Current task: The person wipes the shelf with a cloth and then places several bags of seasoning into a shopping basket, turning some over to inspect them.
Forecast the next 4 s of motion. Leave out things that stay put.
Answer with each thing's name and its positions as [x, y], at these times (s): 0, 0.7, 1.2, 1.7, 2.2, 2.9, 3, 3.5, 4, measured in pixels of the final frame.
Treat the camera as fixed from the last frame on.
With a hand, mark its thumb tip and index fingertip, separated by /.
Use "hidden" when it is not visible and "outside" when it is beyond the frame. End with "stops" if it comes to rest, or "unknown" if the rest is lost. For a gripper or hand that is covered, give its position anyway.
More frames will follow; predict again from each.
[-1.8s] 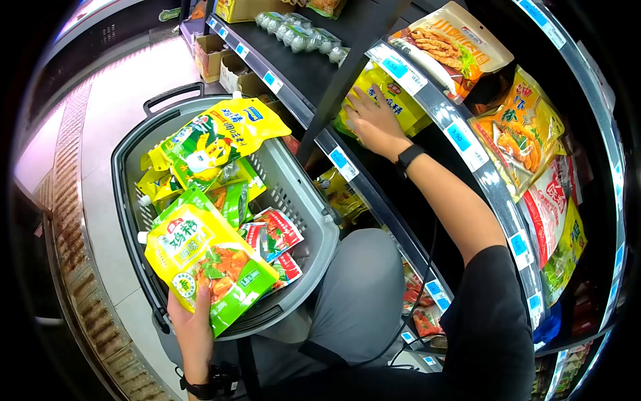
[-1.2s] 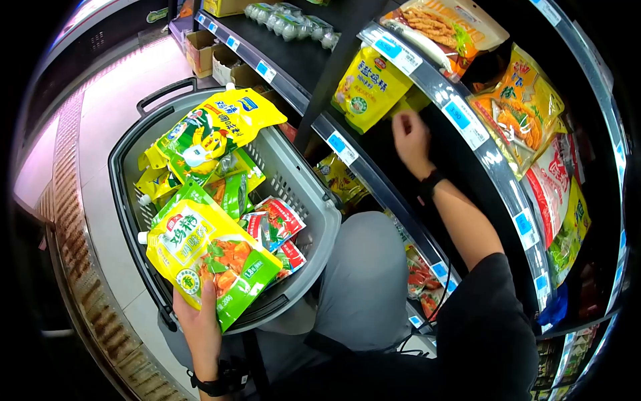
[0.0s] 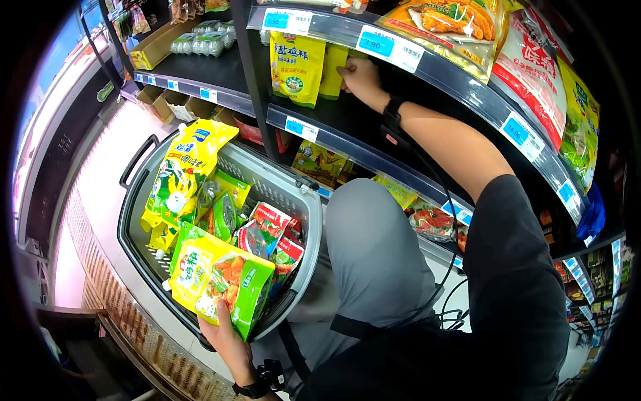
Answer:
yellow-green chicken bouillon pouch: [218, 279] [218, 280] [198, 284] [204, 376] [215, 359] [275, 298] [356, 259] [379, 123] [376, 83]
yellow pouch with cartoon chef: [296, 68] [307, 71] [288, 83] stops
left hand: [217, 299]/[209, 289] [217, 299]/[209, 288] [210, 315]/[199, 299] [298, 342]/[283, 314] [288, 324]/[290, 301] [256, 299]/[241, 286] [258, 299]/[244, 285] [256, 299]/[238, 283] [252, 298]/[234, 285]
right hand: [334, 67]/[339, 72] [328, 84]/[339, 95] [259, 243]/[250, 221] [324, 314]/[297, 290] [348, 320]/[321, 287] [436, 240]/[426, 214] [469, 205]/[456, 193] [423, 103]/[424, 94] [407, 92]/[412, 85]

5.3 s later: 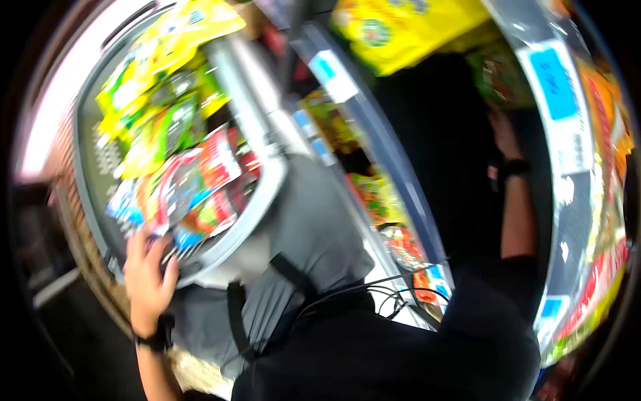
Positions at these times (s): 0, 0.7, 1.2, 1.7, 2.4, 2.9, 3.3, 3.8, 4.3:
yellow-green chicken bouillon pouch: [160, 138] [162, 133] [163, 127] [194, 198] [303, 245] [500, 147] [518, 117] [509, 84] [503, 80]
left hand: [171, 260]/[163, 238] [157, 158]/[143, 155] [159, 140]/[152, 143] [168, 275]/[160, 273] [269, 366]/[271, 375] [269, 333]/[271, 323] [260, 323]/[259, 312] [252, 324]/[248, 312] [249, 319]/[246, 310]
right hand: [496, 113]/[493, 99] [498, 113]/[492, 105] [501, 130]/[498, 120] [348, 223]/[297, 232] [348, 265]/[321, 211] [508, 163]/[514, 143] [496, 134]/[508, 124] [488, 100]/[503, 95] [491, 93]/[500, 92]

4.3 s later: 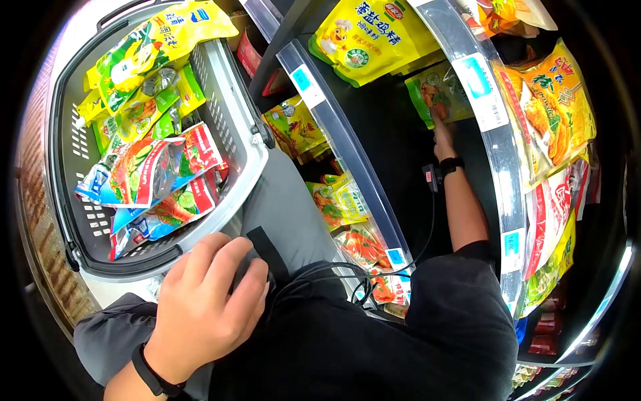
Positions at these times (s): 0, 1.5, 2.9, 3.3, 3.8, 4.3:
yellow-green chicken bouillon pouch: [135, 120] [135, 120] [143, 123] [145, 121] [163, 90] [193, 92]
yellow-green chicken bouillon pouch: hidden hidden hidden hidden [147, 119] [173, 216]
left hand: [255, 284]/[258, 267] [236, 285]/[232, 270] [205, 265]/[198, 257] [167, 229]/[162, 221] [111, 157]/[156, 153] [87, 113]/[139, 78]
right hand: [430, 106]/[438, 106] [315, 52]/[305, 36] [158, 120]/[163, 116] [158, 110]/[160, 106] [161, 68]/[169, 57] [231, 218]/[255, 210]

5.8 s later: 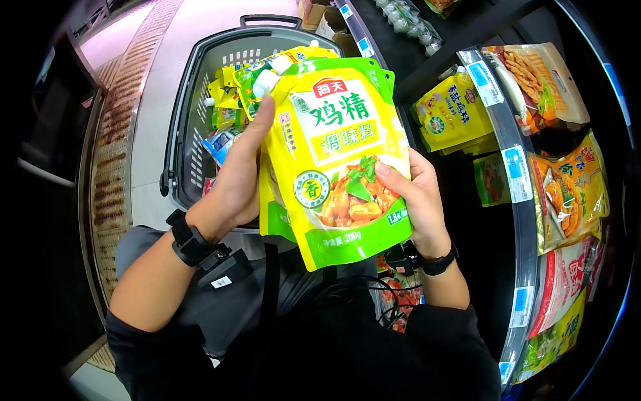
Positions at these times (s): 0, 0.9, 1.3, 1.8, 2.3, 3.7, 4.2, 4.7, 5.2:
yellow-green chicken bouillon pouch: [340, 165] [476, 231] [485, 207] [490, 201] [490, 181] [495, 179] [495, 179] hidden hidden
yellow-green chicken bouillon pouch: [275, 195] [321, 163] [316, 165] [317, 168] [322, 170] [367, 196] [422, 210] [485, 190] [487, 181]
left hand: [280, 97]/[317, 106] [300, 117]/[320, 129] [298, 123]/[318, 133] [300, 126]/[318, 135] [304, 127]/[324, 137] [343, 149]/[360, 164] [355, 162]/[369, 179] [350, 157]/[366, 173] [351, 155]/[365, 173]
right hand: [381, 161]/[374, 147] [495, 233]/[486, 222] [493, 215]/[494, 206] [481, 214]/[487, 212] [478, 193]/[483, 194] [403, 217]/[386, 204] [442, 214]/[424, 201] [492, 204]/[496, 196] [495, 190]/[500, 187]

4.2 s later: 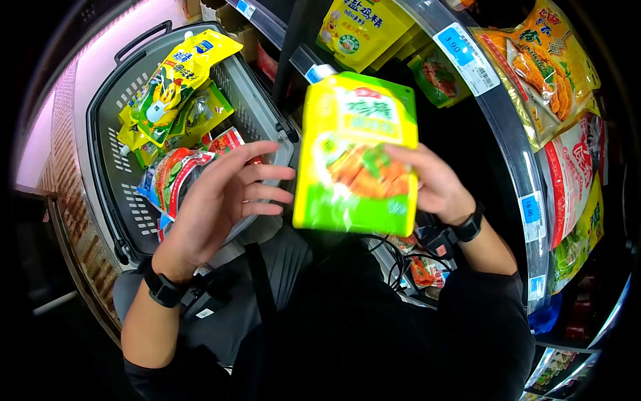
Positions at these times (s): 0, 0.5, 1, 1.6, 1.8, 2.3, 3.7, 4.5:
yellow-green chicken bouillon pouch: [359, 152] [439, 92] [438, 81] stops
large yellow pouch with cartoon chicken: [180, 82] [180, 82] [180, 82] [180, 82] [180, 82] [177, 85] [193, 101] [236, 109]
left hand: [242, 143]/[278, 148] [234, 141]/[270, 143] [232, 139]/[267, 145] [214, 130]/[238, 130] [161, 112]/[176, 107] [140, 116]/[146, 118] [181, 106]/[174, 112] [157, 104]/[158, 109]
right hand: [389, 145]/[364, 136] [455, 105]/[456, 94] [453, 87]/[458, 81] [457, 110]/[466, 99] [421, 142]/[422, 118] [379, 186]/[382, 142] [376, 178]/[375, 142] [375, 180]/[377, 144]

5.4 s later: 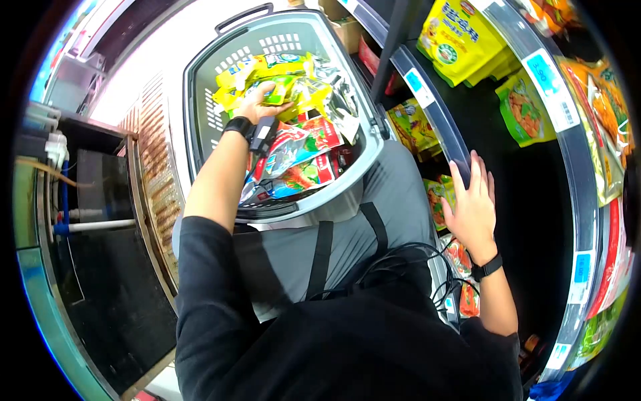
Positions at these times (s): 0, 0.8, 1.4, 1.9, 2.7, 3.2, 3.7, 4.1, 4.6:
yellow spouted seasoning pouch: [262, 85] [255, 72] [214, 42] [259, 51] [284, 45] stops
yellow seasoning pouch with green trim: [306, 100] [306, 100] [306, 100] [306, 100] [276, 105] [276, 104] [279, 99] [277, 88] [274, 55]
left hand: [272, 81]/[276, 83] [224, 70]/[242, 75] [186, 44]/[204, 41] [249, 51]/[256, 51] [239, 109]/[242, 113] [243, 114]/[243, 118] [245, 118]/[249, 106] [257, 89]/[255, 85] [257, 49]/[253, 44]

